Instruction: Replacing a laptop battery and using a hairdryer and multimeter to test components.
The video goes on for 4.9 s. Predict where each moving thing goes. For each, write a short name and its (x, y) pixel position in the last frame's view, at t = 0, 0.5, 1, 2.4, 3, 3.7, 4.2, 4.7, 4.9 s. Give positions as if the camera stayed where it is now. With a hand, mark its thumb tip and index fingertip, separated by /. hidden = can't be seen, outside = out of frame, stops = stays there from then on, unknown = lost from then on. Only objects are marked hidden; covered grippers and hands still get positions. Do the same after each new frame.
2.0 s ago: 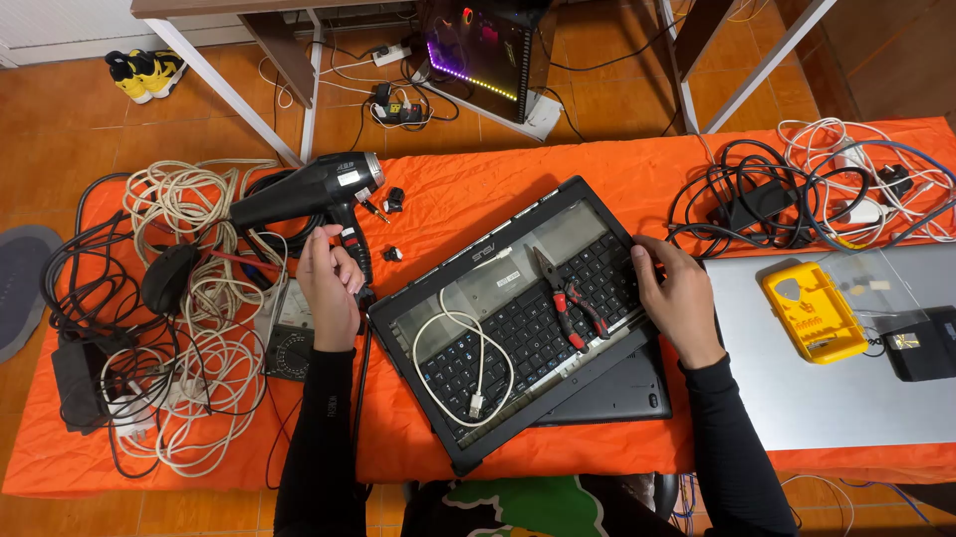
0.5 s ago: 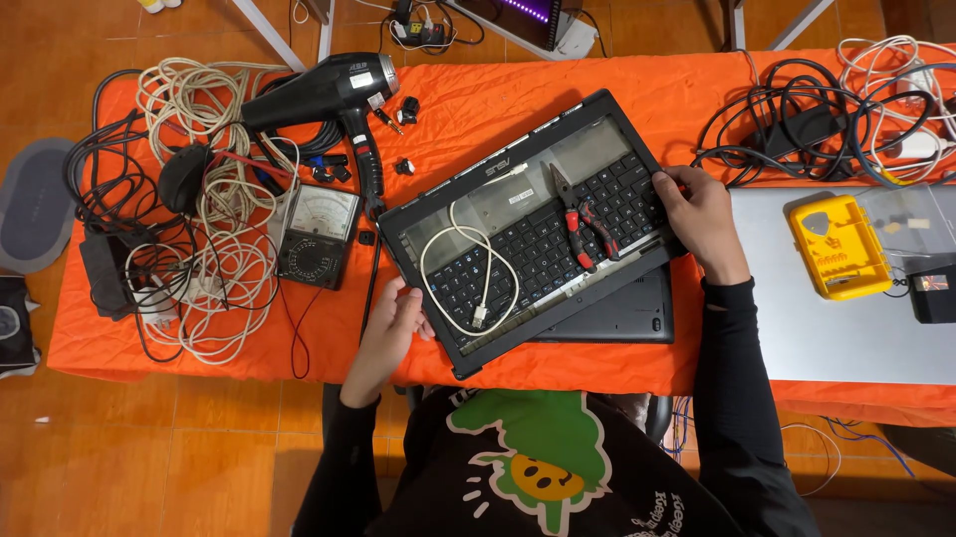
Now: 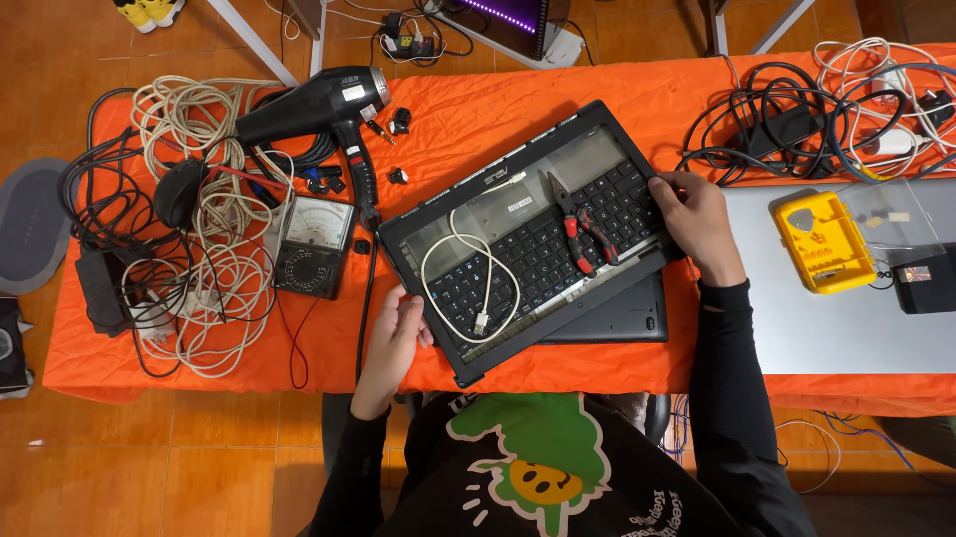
ASUS laptop casing with keyboard and white cable: (527, 243) (527, 183) (537, 98) (532, 113) (520, 107) stops
red-handled pliers: (577, 224) (577, 224) (577, 224) (577, 224) (566, 95) (685, 87) (658, 89) stops
left hand: (418, 299)/(423, 285) (390, 200)/(400, 176) (417, 76)/(426, 78) (445, 126)/(408, 106) (447, 159)/(420, 128) (431, 157)/(426, 135) (503, 209)/(500, 174) (477, 190)/(476, 174) (466, 185)/(464, 165)
right hand: (655, 180)/(654, 181) (685, 159)/(679, 160) (675, 81)/(675, 117) (638, 92)/(677, 88) (550, 135)/(587, 114) (683, 102)/(709, 115) (546, 211)/(546, 179) (579, 190)/(578, 167) (581, 187)/(581, 164)

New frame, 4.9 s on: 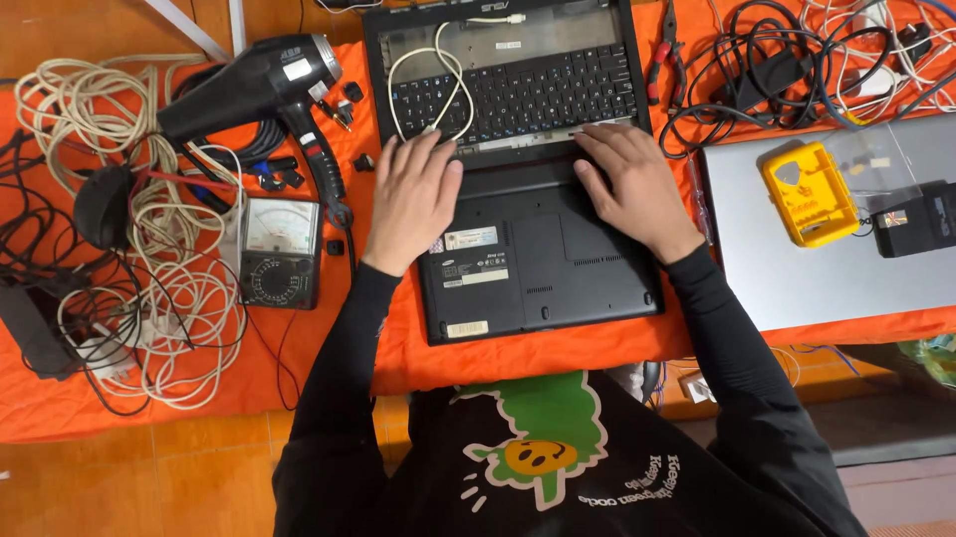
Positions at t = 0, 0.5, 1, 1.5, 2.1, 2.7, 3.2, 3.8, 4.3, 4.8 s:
left hand: (453, 168)/(447, 144) (448, 178)/(410, 124) (467, 186)/(443, 143) (522, 305)/(519, 252) (464, 299)/(411, 256) (449, 267)/(411, 232) (449, 187)/(454, 172) (455, 200)/(450, 174) (461, 211)/(446, 174) (461, 212)/(441, 173)
right hand: (583, 164)/(581, 137) (609, 150)/(624, 108) (631, 203)/(648, 164) (584, 264)/(582, 216) (638, 241)/(650, 202) (645, 216)/(663, 180) (584, 175)/(581, 142) (581, 188)/(575, 151) (545, 191)/(542, 157) (546, 188)/(541, 154)

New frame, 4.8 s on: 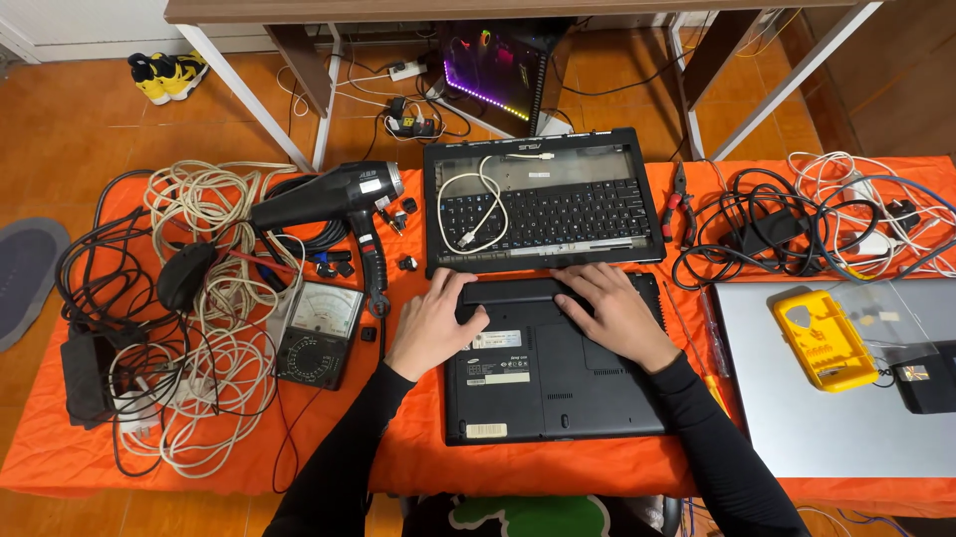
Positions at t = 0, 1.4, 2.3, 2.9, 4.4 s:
left hand: (481, 315)/(466, 279) (478, 309)/(449, 272) (478, 307)/(447, 269) (477, 314)/(451, 275) (478, 316)/(455, 283)
right hand: (559, 302)/(557, 272) (559, 302)/(558, 272) (542, 301)/(550, 271) (536, 306)/(548, 281) (536, 288)/(544, 262)

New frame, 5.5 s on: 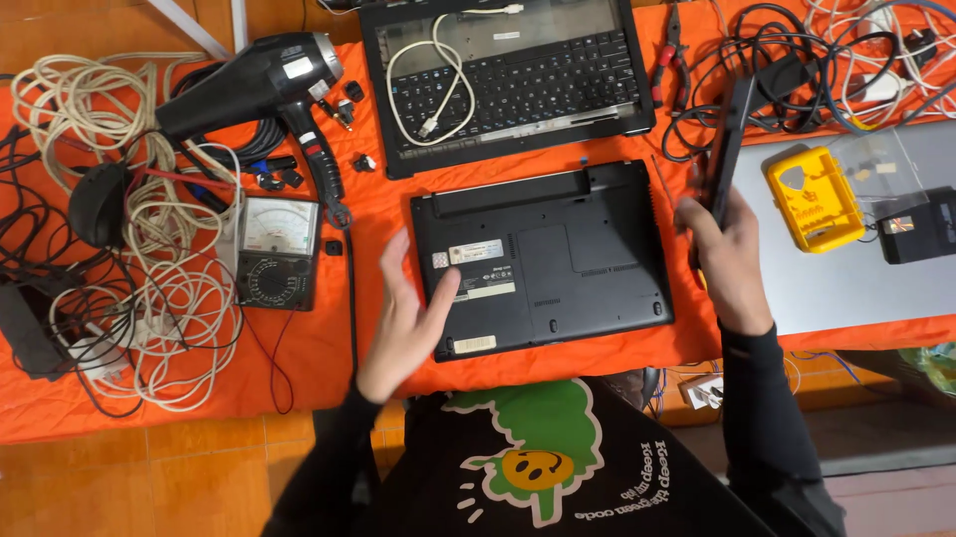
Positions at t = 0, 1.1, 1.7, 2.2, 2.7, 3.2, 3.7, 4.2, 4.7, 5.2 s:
black laptop battery: (726, 157) (700, 190) (666, 159) (365, 192) (192, 193) (193, 212) (350, 190) (320, 191) (336, 193) (354, 191)
black hairdryer: (257, 85) (257, 85) (257, 85) (257, 85) (263, 102) (310, 56) (564, 158) (584, 167) (579, 179) (587, 165)
left hand: (453, 276)/(402, 233) (469, 303)/(428, 245) (499, 262)/(488, 185) (380, 225)/(378, 180) (171, 200)/(196, 176) (176, 202)/(195, 192) (300, 175)/(359, 163) (262, 185)/(320, 147) (301, 189)/(343, 146) (370, 184)/(357, 168)
right hand: (688, 205)/(685, 199) (681, 227)/(670, 212) (637, 215)/(635, 200) (392, 270)/(398, 157) (280, 166)/(311, 136) (339, 157)/(365, 92) (557, 244)/(565, 213) (573, 247)/(582, 233) (571, 257)/(572, 231) (566, 244)/(571, 234)

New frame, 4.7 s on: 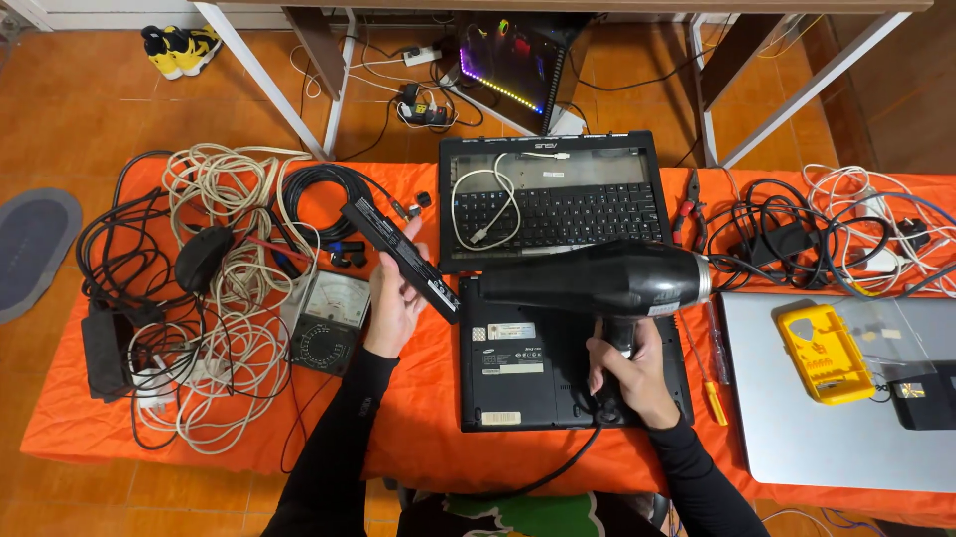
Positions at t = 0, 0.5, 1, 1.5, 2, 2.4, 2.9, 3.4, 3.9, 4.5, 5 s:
black laptop battery: (402, 260) (417, 260) (435, 267) (400, 251) (371, 254) (376, 250) (390, 257) (392, 258) (420, 275) stops
black hairdryer: (605, 279) (601, 272) (609, 283) (575, 293) (563, 278) (561, 278) (570, 265) (574, 264) (591, 268) (592, 268) (585, 275)
left hand: (377, 251)/(415, 225) (432, 256)/(423, 242) (411, 271)/(437, 235) (371, 233)/(387, 225) (350, 238)/(349, 220) (341, 242)/(339, 215) (363, 247)/(369, 229) (360, 248)/(369, 229) (407, 256)/(425, 246) (404, 254)/(419, 247) (400, 255)/(413, 234)
right hand: (593, 344)/(596, 321) (590, 331)/(595, 322) (586, 333)/(587, 314) (565, 344)/(571, 347) (557, 341)/(564, 339) (555, 337)/(568, 314) (560, 333)/(575, 299) (563, 332)/(578, 291) (570, 332)/(581, 311) stops

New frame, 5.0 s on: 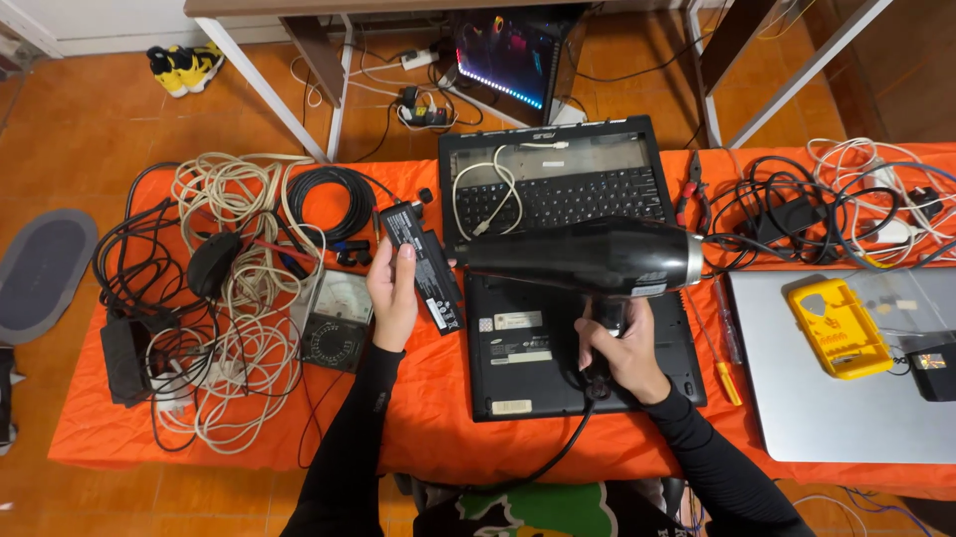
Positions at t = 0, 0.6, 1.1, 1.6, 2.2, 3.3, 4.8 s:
black laptop battery: (423, 267) (412, 262) (415, 273) (419, 265) (411, 248) (313, 275) (547, 298)
black hairdryer: (592, 258) (578, 268) (577, 269) (604, 263) (587, 262) (338, 194) (345, 196)
left hand: (407, 250)/(419, 229) (387, 243)/(403, 227) (381, 244)/(401, 237) (385, 243)/(394, 225) (367, 240)/(361, 224) (261, 284)/(271, 255) (501, 307)/(498, 286)
right hand: (583, 324)/(586, 291) (581, 329)/(583, 298) (583, 334)/(584, 294) (602, 331)/(601, 292) (579, 324)/(594, 292) (361, 215)/(376, 225) (603, 311)/(604, 286)

